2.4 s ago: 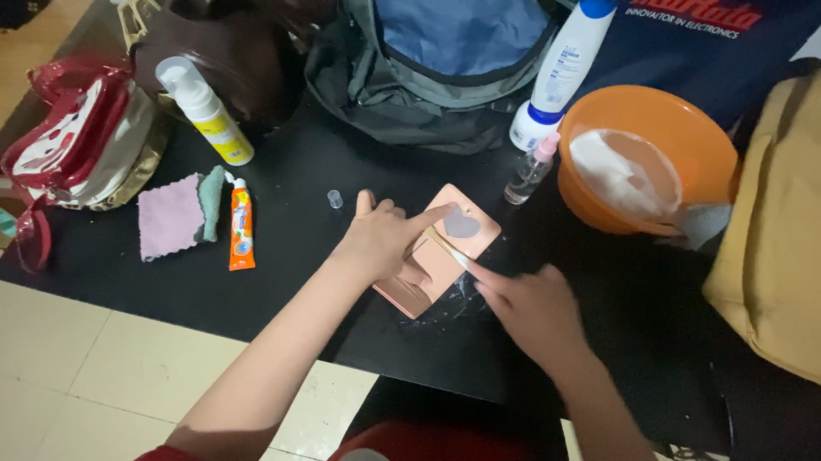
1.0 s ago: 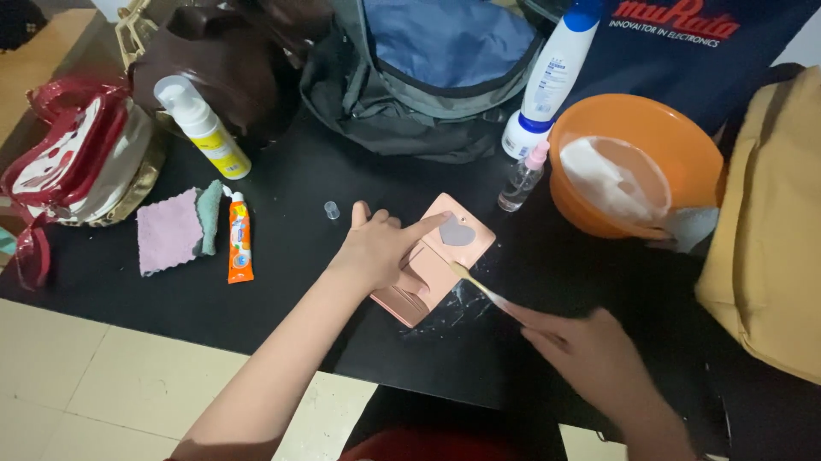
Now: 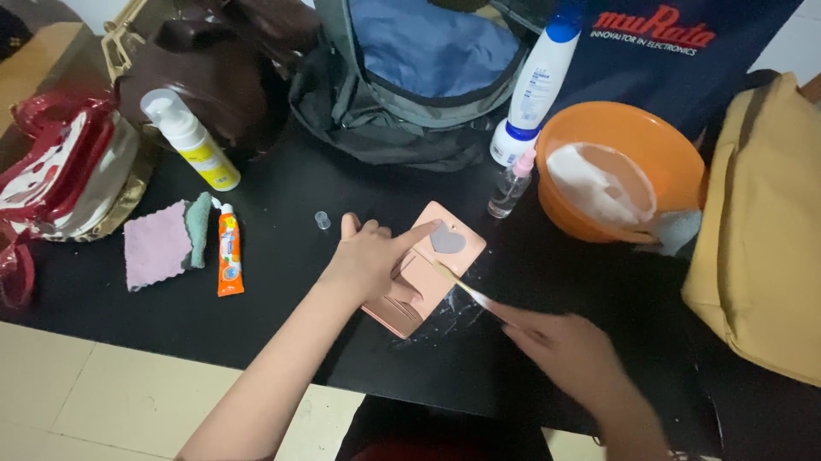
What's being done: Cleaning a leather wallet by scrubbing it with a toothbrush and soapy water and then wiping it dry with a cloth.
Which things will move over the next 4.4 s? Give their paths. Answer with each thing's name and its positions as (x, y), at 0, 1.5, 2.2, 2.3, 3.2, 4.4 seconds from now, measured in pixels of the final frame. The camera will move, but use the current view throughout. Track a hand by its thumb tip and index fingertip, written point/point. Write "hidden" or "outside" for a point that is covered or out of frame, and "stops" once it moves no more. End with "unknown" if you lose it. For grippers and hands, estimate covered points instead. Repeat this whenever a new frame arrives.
yellow and white toothbrush: (478, 297) (505, 289) (506, 287) (497, 300) (491, 299) (462, 242)
left hand: (418, 296)/(438, 225) (420, 297)/(438, 224) (417, 295)/(433, 225) (418, 295)/(434, 226) (417, 296)/(433, 226) (418, 301)/(411, 252)
right hand: (511, 333)/(488, 305) (540, 329)/(522, 307) (531, 318)/(515, 286) (523, 339)/(503, 300) (516, 335)/(500, 300) (509, 284)/(480, 251)

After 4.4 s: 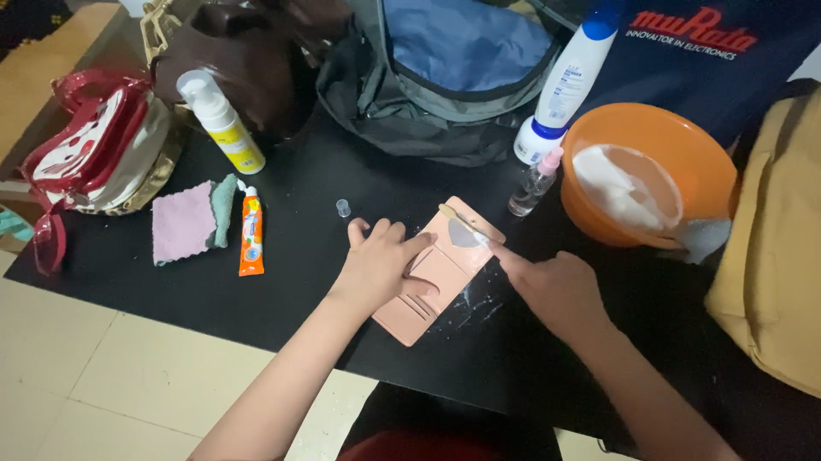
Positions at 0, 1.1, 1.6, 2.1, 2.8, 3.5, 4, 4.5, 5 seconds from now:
yellow and white toothbrush: (481, 238) (488, 250) (493, 280) (477, 243) (489, 252) (519, 257) (504, 252) (493, 255) (518, 267)
left hand: (433, 294)/(429, 245) (431, 296)/(428, 247) (435, 297)/(410, 244) (435, 298)/(408, 246) (436, 297)/(409, 247) (432, 296)/(424, 226) (437, 297)/(447, 242) stops
right hand: (526, 282)/(498, 248) (522, 286)/(503, 264) (532, 302)/(520, 293) (512, 292)/(504, 279) (519, 280)/(506, 266) (556, 287)/(537, 261) (525, 279)/(517, 274) (512, 281)/(508, 281) (544, 309)/(533, 275)

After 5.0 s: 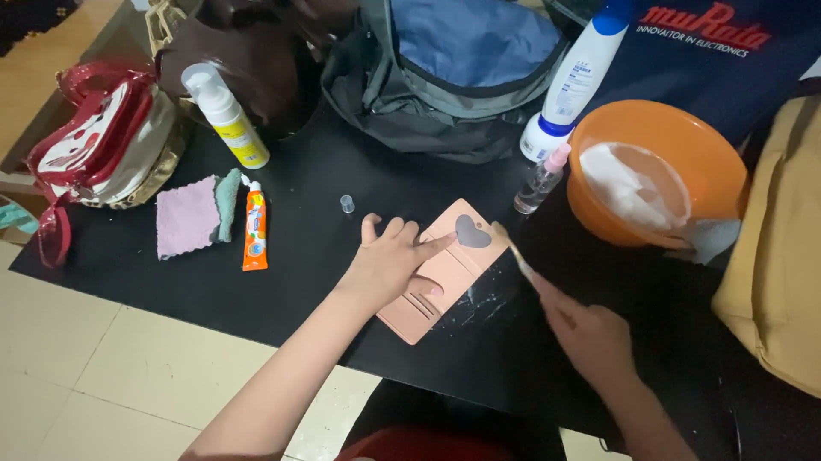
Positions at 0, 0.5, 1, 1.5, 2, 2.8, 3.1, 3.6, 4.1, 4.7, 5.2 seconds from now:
pink leather wallet: (437, 271) (439, 271) (438, 270) (437, 270) (437, 271) (438, 271) (440, 270) (436, 272) (455, 274) (470, 238) (457, 266)
yellow and white toothbrush: (523, 265) (502, 263) (528, 294) (492, 232) (485, 258) (509, 293) (533, 293) (523, 308) (595, 328) (652, 325) (531, 301)
left hand: (436, 283)/(451, 233) (439, 292)/(436, 230) (438, 292)/(431, 233) (439, 294)/(423, 226) (438, 294)/(423, 230) (435, 287)/(438, 225) (437, 285)/(440, 225) (437, 283)/(415, 225) (453, 243)/(432, 253) (453, 227)/(466, 249) (468, 284)/(463, 309)
right hand: (549, 307)/(538, 274) (522, 290)/(519, 294) (570, 321)/(554, 306) (518, 272)/(516, 267) (513, 282)/(515, 284) (544, 326)/(523, 297) (562, 325)/(545, 301) (555, 346)/(535, 311) (611, 367)/(600, 342) (643, 367)/(655, 346) (552, 344)/(544, 312)

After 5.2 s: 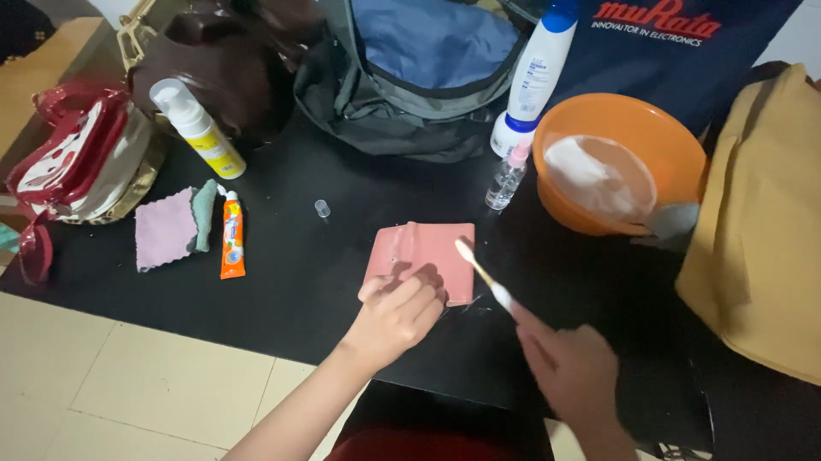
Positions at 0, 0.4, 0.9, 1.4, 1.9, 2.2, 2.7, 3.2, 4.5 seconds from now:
pink leather wallet: (421, 261) (422, 250) (431, 262) (399, 266) (359, 293) (344, 278) (342, 282) (326, 290) (282, 291)
yellow and white toothbrush: (499, 292) (537, 284) (767, 203) (671, 222) (373, 173) (347, 156) stops
gray cloth: (671, 223) (671, 223) (671, 223) (671, 223) (671, 223) (671, 223) (708, 224) (670, 147) (423, 321)
left hand: (431, 278)/(429, 302) (416, 265)/(426, 281) (392, 234)/(392, 239) (355, 242)/(360, 245) (314, 277)/(319, 281) (298, 273)/(302, 276) (299, 271)/(305, 280) (279, 278)/(288, 287) (229, 281)/(245, 282)
right hand: (522, 334)/(515, 303) (574, 326)/(560, 291) (800, 226)/(799, 224) (725, 277)/(708, 271) (405, 199)/(392, 176) (581, 218)/(573, 205) (737, 215)/(733, 218) (691, 123)/(691, 118) (438, 313)/(421, 285)

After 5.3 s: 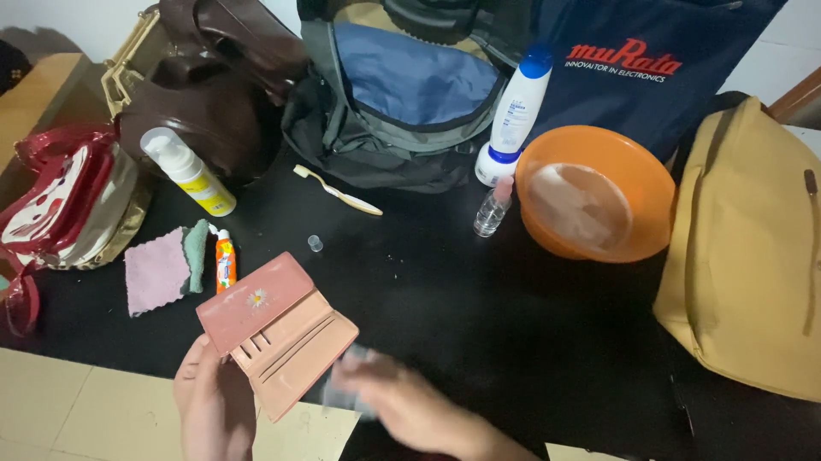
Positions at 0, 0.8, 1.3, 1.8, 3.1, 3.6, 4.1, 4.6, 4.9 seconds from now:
pink leather wallet: (276, 333) (273, 336) (279, 335) (286, 337) (244, 341) (269, 331) (274, 336) (274, 336) (259, 337)
gray cloth: (346, 382) (463, 296) (464, 309) (465, 303) (439, 275) (461, 348) (372, 399) (411, 264) (322, 388)
left hand: (228, 332)/(233, 334) (220, 333)/(231, 342) (230, 334)/(234, 348) (235, 333)/(241, 345) (188, 346)/(196, 348) (216, 331)/(227, 335) (223, 333)/(229, 344) (224, 334)/(229, 343) (207, 336)/(217, 344)
right hand: (368, 393)/(336, 382) (481, 305)/(462, 280) (491, 314)/(478, 305) (476, 322)/(473, 294) (439, 281)/(434, 244) (476, 364)/(461, 308) (359, 448)/(350, 373) (407, 276)/(417, 235) (327, 431)/(312, 354)

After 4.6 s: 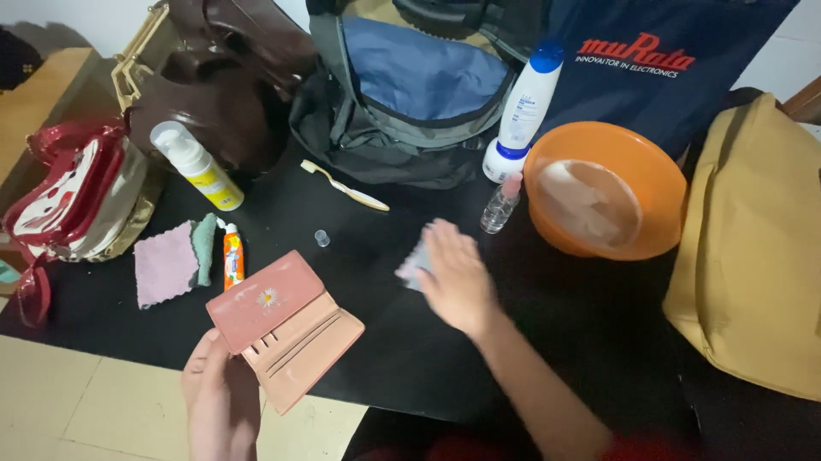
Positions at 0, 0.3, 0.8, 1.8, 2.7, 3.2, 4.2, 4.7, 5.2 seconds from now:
pink leather wallet: (285, 329) (270, 330) (296, 324) (287, 326) (447, 382) (524, 332) (610, 326) (620, 331) (633, 335)
gray cloth: (421, 260) (332, 381) (530, 280) (692, 229) (649, 257) stops
pink and green cloths: (174, 262) (174, 262) (174, 262) (174, 262) (174, 262) (180, 253) (501, 381) (335, 345) (438, 265)
left hand: (236, 326)/(241, 335) (220, 328)/(229, 336) (249, 322)/(252, 336) (240, 325)/(246, 328) (412, 338)/(411, 347) (217, 266)/(176, 236) (503, 424)/(532, 399) (362, 387)/(354, 335) (453, 297)/(454, 258)
right hand: (416, 272)/(427, 231) (336, 425)/(321, 348) (525, 292)/(524, 269) (699, 217)/(699, 215) (461, 342)/(449, 307) (556, 303)/(552, 305) (645, 326)/(644, 316) (668, 318)/(661, 309) (658, 352)/(676, 327)

